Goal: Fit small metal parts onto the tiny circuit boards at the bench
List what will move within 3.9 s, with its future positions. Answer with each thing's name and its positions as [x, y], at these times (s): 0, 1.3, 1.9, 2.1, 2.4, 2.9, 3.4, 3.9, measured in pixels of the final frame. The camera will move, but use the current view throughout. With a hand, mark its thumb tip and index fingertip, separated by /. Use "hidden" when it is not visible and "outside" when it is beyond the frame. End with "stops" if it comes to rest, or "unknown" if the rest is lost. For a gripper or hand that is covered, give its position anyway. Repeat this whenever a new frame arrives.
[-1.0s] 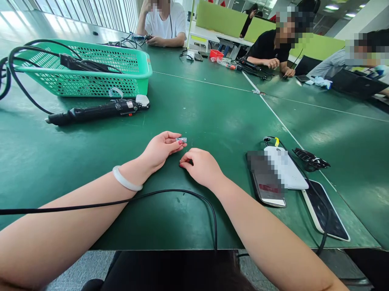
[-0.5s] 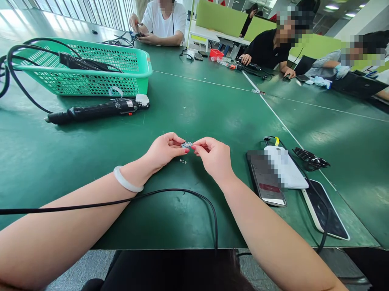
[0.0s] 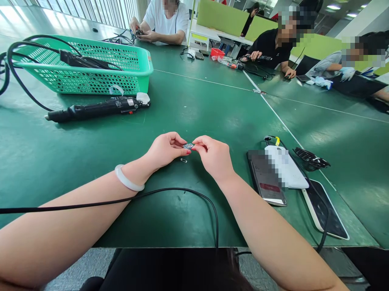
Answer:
left hand: [192, 153]/[184, 145] [192, 149]/[185, 143] [193, 145]/[185, 144] [192, 144]/[185, 145] [193, 148]/[185, 143] stops

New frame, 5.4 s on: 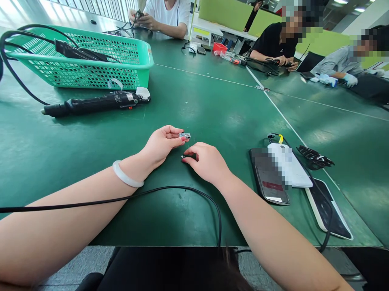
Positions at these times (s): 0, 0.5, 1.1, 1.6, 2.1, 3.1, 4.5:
tiny blue circuit board: [185, 136] [188, 142] [189, 145] [190, 142] stops
small rectangular metal frame: [184, 157] [191, 142] [190, 145] [191, 142] stops
left hand: [189, 139]/[183, 133] [193, 148]/[188, 140] [194, 151]/[189, 143] [192, 148]/[188, 140] [192, 148]/[188, 140] [193, 148]/[189, 140] [192, 152]/[190, 129]
right hand: [185, 158]/[185, 158] [197, 143]/[193, 146] [196, 144]/[191, 148] [195, 144]/[191, 141] [196, 143]/[190, 142] [197, 143]/[190, 141] [197, 143]/[192, 139]

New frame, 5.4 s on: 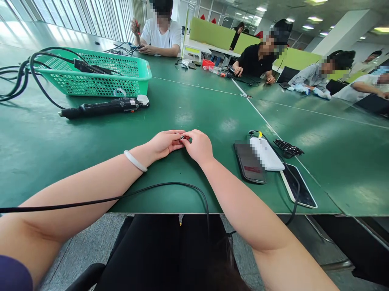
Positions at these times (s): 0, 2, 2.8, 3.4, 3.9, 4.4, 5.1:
right hand: [183, 139]/[181, 138] [186, 138]/[183, 139] [186, 149]/[184, 149] [187, 148]/[185, 150] [185, 147]/[185, 150] [186, 138]/[185, 138] [187, 137]/[182, 137]

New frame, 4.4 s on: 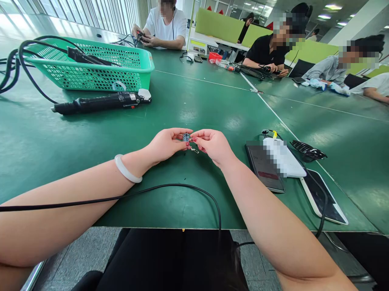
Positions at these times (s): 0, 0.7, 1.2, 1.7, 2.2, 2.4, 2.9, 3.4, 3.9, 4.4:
left hand: [192, 145]/[193, 133] [191, 144]/[194, 131] [194, 138]/[195, 132] [182, 132]/[186, 127] [185, 136]/[189, 131] [185, 138]/[191, 133] [191, 144]/[195, 133] [188, 143]/[195, 132] [188, 142]/[191, 132] [189, 144]/[191, 133]
right hand: [191, 138]/[191, 138] [192, 137]/[187, 136] [191, 135]/[189, 135] [193, 147]/[190, 148] [194, 137]/[192, 139] [194, 137]/[192, 137] [189, 138]/[189, 139] [192, 134]/[192, 136] stops

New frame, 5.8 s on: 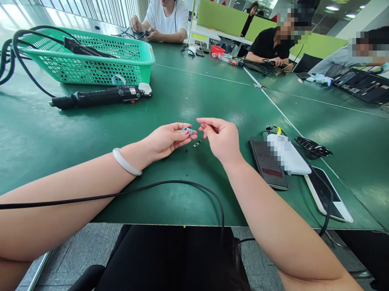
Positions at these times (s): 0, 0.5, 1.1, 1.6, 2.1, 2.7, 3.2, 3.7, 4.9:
tiny black part: [199, 141] [199, 142] [198, 142] [193, 136] [194, 136] [193, 136] [194, 135] [193, 136] hidden
left hand: [189, 134]/[190, 128] [188, 134]/[188, 129] [193, 141]/[187, 133] [194, 140]/[187, 133] [193, 139]/[188, 133] [192, 139]/[188, 133] [193, 139]/[188, 134] [193, 141]/[188, 137] [187, 130]/[185, 125]
right hand: [203, 125]/[196, 121] [202, 139]/[200, 142] [201, 142]/[199, 145] [195, 135]/[193, 139] [196, 135]/[195, 139] [196, 135]/[194, 139] [198, 135]/[196, 140] [197, 136]/[196, 144] [190, 139]/[187, 141]

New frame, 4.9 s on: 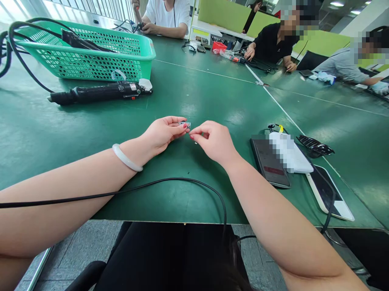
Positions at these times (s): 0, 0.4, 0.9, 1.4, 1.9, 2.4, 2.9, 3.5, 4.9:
tiny blue circuit board: [185, 124] [189, 128] [187, 127] [187, 129] [188, 131] [190, 135] [190, 135] [191, 134] [190, 131]
small rectangular metal frame: [196, 142] [196, 142] [196, 142] [196, 140] [195, 141] [192, 134] stops
left hand: [188, 126]/[186, 121] [194, 130]/[189, 125] [188, 128]/[185, 123] [189, 132]/[191, 124] [190, 136]/[191, 126] [194, 141]/[195, 132] [194, 141]/[195, 131] [193, 140]/[192, 129] [193, 136]/[193, 128]
right hand: [192, 136]/[188, 138] [196, 128]/[190, 130] [201, 139]/[196, 136] [200, 138]/[198, 142] [200, 141]/[199, 143] [197, 133]/[194, 136] [198, 132]/[194, 135] [193, 137]/[191, 134] [193, 135]/[191, 132]

